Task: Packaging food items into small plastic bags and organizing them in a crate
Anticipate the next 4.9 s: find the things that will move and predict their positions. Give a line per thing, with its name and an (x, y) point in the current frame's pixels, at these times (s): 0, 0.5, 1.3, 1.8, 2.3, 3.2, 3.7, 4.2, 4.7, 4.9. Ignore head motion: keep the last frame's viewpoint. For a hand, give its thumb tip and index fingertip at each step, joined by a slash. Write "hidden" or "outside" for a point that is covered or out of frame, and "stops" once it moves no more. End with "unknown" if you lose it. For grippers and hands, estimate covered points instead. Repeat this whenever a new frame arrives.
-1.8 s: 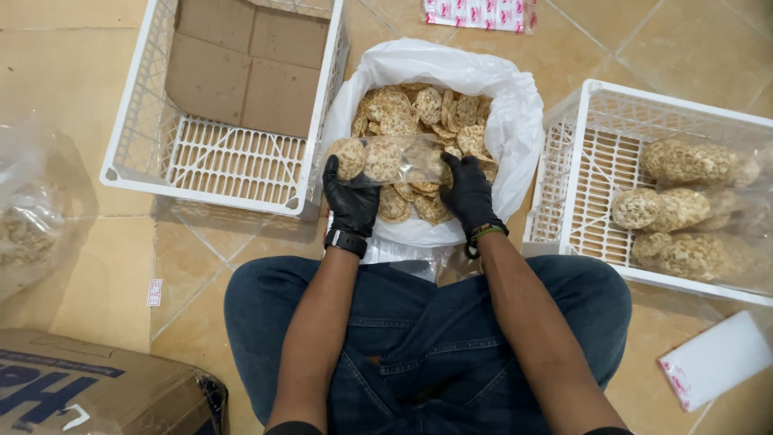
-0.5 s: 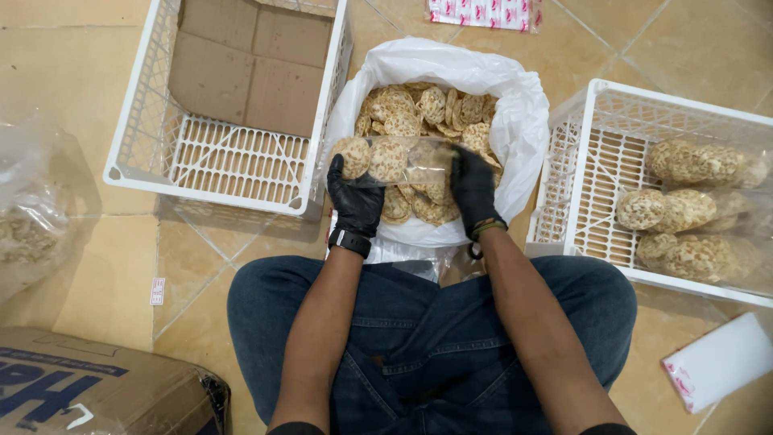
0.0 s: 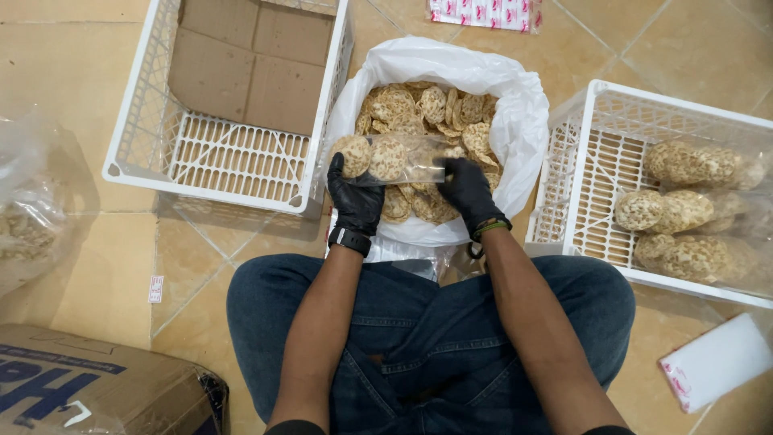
round speckled cracker: hidden (454, 156) (442, 156) (412, 161) hidden hidden hidden hidden hidden hidden
round speckled cracker: hidden hidden hidden hidden hidden hidden (453, 150) (429, 152) (431, 154) (415, 160)
right hand: (426, 177)/(440, 160) (451, 170)/(452, 155) (456, 161)/(463, 143) (424, 159)/(432, 153) (463, 146)/(459, 137) (441, 176)/(445, 154) (470, 157)/(475, 142) (447, 154)/(454, 146) (451, 154)/(458, 148) (437, 160)/(445, 154)

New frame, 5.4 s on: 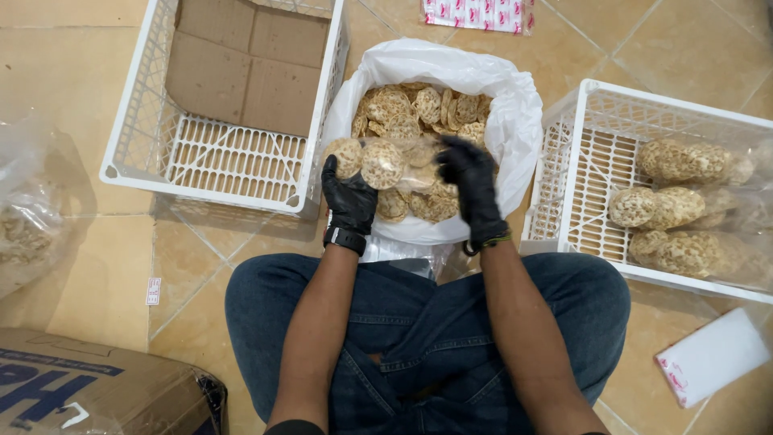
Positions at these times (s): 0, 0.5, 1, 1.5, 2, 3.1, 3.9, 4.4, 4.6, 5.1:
round speckled cracker: hidden hidden hidden hidden (440, 155) (445, 160) (409, 170) (399, 177) (414, 170) (436, 149)
right hand: (447, 149)/(443, 139) (458, 160)/(462, 149) (417, 198)/(430, 174) (425, 187)/(431, 172) (457, 153)/(459, 153) (470, 157)/(472, 149) (430, 164)/(435, 161) (413, 174)/(418, 167) (431, 169)/(434, 159) (438, 170)/(441, 155)

